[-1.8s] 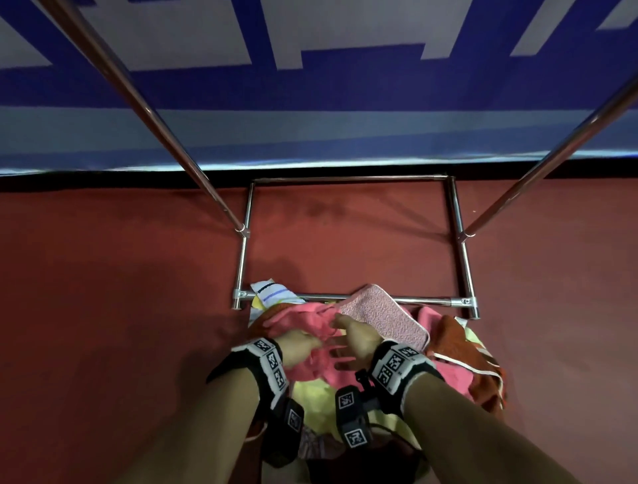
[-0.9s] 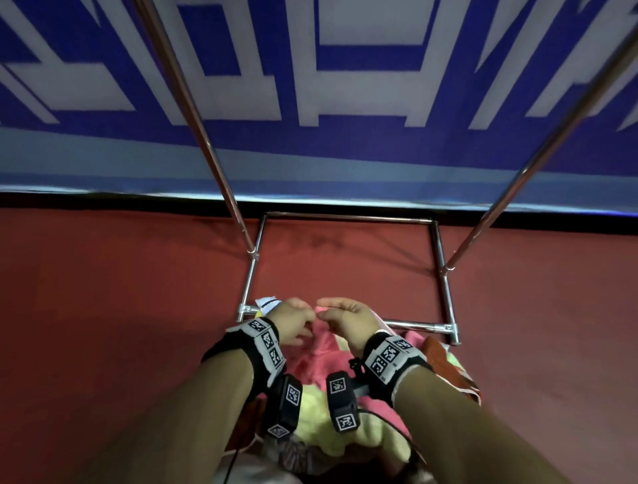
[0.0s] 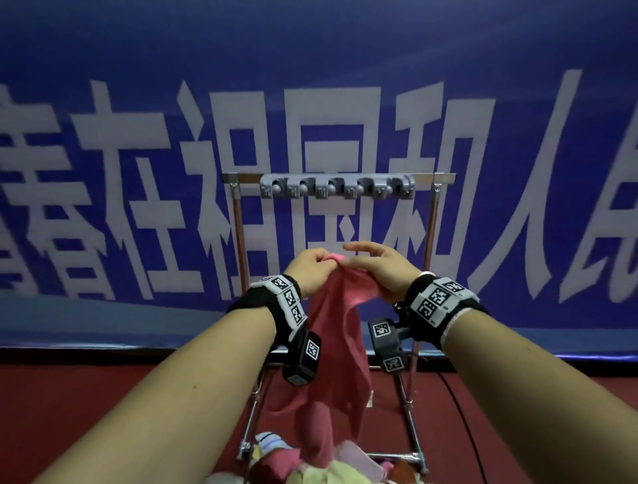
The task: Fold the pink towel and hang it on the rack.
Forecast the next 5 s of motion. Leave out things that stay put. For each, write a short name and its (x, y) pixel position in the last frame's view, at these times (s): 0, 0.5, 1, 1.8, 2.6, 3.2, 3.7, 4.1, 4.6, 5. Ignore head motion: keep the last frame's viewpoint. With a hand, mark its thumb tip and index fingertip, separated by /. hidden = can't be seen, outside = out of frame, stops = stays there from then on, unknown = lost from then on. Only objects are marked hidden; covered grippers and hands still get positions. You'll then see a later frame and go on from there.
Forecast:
pink towel: (337, 349) (335, 356) (347, 322) (315, 336) (323, 409) (315, 438) (320, 429) (322, 428) (327, 423) (332, 413)
left hand: (341, 260)/(338, 267) (348, 263)/(349, 266) (323, 190)/(325, 204) (254, 228)/(256, 239) (306, 340)/(317, 343) (310, 385)/(315, 391) (321, 379)/(318, 386) (318, 374)/(321, 382) (318, 399)/(322, 381) (330, 393)/(326, 378)
right hand: (343, 262)/(341, 248) (341, 246)/(343, 246) (359, 280)/(364, 281) (388, 243)/(383, 249) (336, 346)/(325, 348) (317, 388)/(317, 410) (324, 381)/(314, 391) (319, 382)/(315, 392) (336, 376)/(326, 382) (339, 364)/(337, 372)

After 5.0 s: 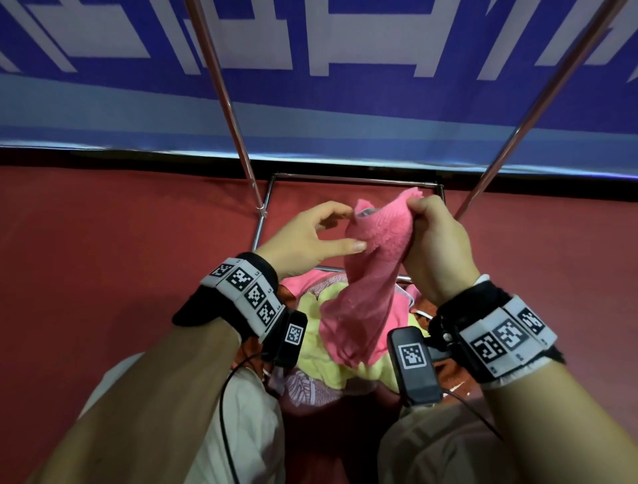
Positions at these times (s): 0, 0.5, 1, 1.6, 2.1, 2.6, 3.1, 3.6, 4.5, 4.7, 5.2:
pink towel: (371, 279) (371, 270) (374, 269) (359, 269) (358, 280) (351, 275) (338, 282) hidden (308, 426) (323, 405) (322, 366)
left hand: (371, 247)/(362, 218) (361, 242)/(360, 218) (353, 230)/(328, 246) (324, 227)/(321, 209) (364, 253)/(351, 253) (354, 211)/(326, 244) (337, 170)/(330, 186) unknown
right hand: (394, 197)/(387, 211) (409, 189)/(388, 199) (433, 194)/(426, 198) (415, 199)/(401, 209) (375, 210)/(370, 214) (388, 207)/(378, 209) (394, 185)/(379, 183) unknown

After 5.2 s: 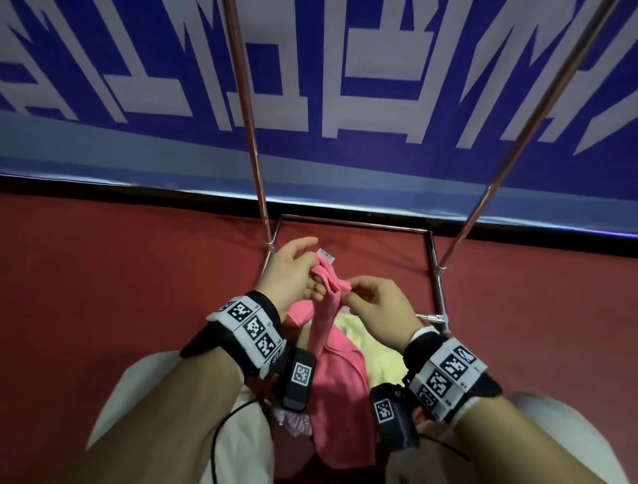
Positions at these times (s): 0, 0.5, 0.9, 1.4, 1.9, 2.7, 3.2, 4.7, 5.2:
pink towel: (334, 364) (334, 356) (336, 349) (344, 336) (350, 326) (367, 312) (345, 293) (349, 293) (357, 287)
left hand: (311, 260)/(323, 248) (313, 256)/(324, 257) (318, 248)/(328, 247) (352, 256)/(345, 244) (347, 231)/(349, 244) (364, 287)/(366, 290) (334, 233)/(342, 231) (351, 241)/(359, 256) (352, 250)/(359, 249)
right hand: (341, 294)/(335, 296) (339, 286)/(333, 285) (348, 275)/(346, 279) (370, 249)/(360, 252) (347, 279)/(346, 266) (387, 245)/(373, 248) (333, 308)/(330, 304) (362, 257)/(344, 263) (395, 230)/(353, 241)

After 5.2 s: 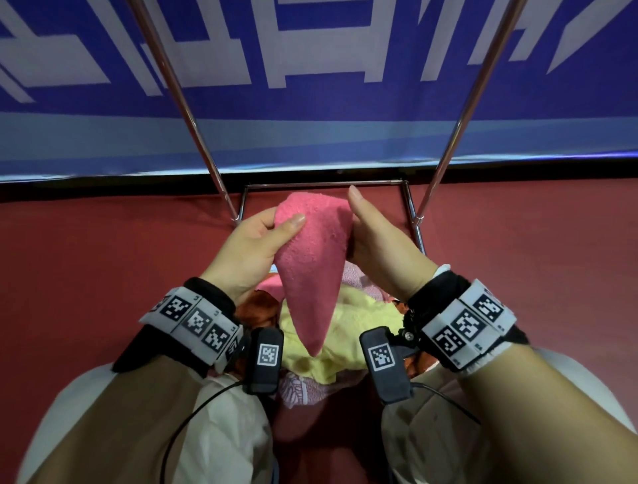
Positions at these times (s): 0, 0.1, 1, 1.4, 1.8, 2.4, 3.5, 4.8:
pink towel: (313, 259) (309, 257) (307, 251) (283, 255) (235, 240) hidden hidden hidden
left hand: (300, 217)/(312, 214) (303, 221)/(312, 213) (305, 220)/(304, 204) (293, 214)/(292, 198) (295, 238)/(298, 223) (250, 278)/(248, 276) unknown
right hand: (345, 186)/(302, 206) (344, 188)/(300, 209) (327, 216)/(305, 227) (347, 183)/(288, 201) (374, 141)/(282, 168) unknown

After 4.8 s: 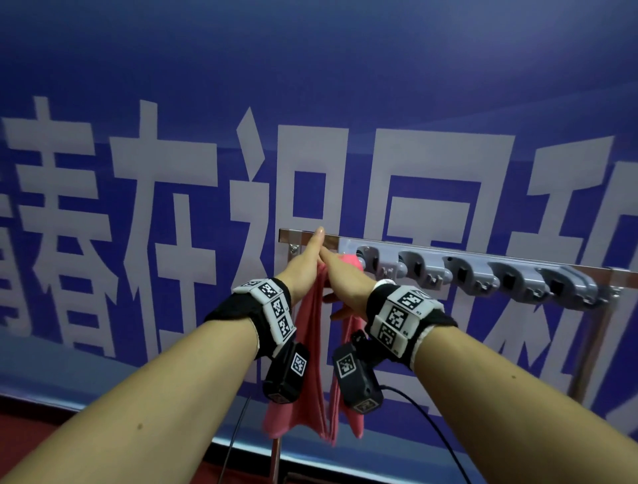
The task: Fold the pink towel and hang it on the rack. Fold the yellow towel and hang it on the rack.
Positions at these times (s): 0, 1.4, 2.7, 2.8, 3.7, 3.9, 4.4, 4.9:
pink towel: (319, 344) (343, 341) (359, 481) outside stops
left hand: (324, 222)/(346, 257) (315, 396)/(344, 405) outside outside outside outside outside outside
right hand: (319, 242)/(309, 263) (354, 389)/(327, 397) outside outside outside outside outside outside

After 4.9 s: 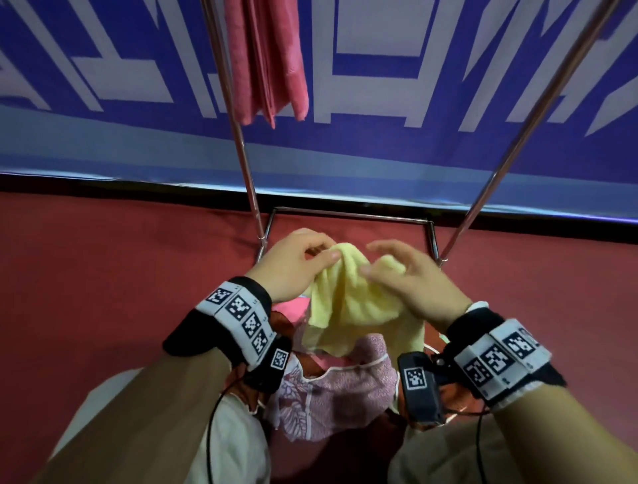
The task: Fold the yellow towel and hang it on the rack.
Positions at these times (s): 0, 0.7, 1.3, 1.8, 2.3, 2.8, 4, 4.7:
yellow towel: (357, 299) (356, 304) (354, 298) (362, 296) (358, 292) (347, 281) (335, 293) (369, 286)
left hand: (338, 252)/(341, 260) (353, 256)/(338, 267) (357, 248)/(347, 256) (351, 243)/(329, 267) (349, 255)/(308, 279) (313, 227)/(331, 240) (299, 213)/(318, 223) (321, 257)/(347, 248)
right hand: (360, 267)/(364, 253) (383, 249)/(383, 269) (380, 236)/(375, 240) (385, 240)/(378, 242) (434, 211)/(418, 230) (405, 235)/(409, 222) (341, 296)/(351, 291) (411, 219)/(419, 241)

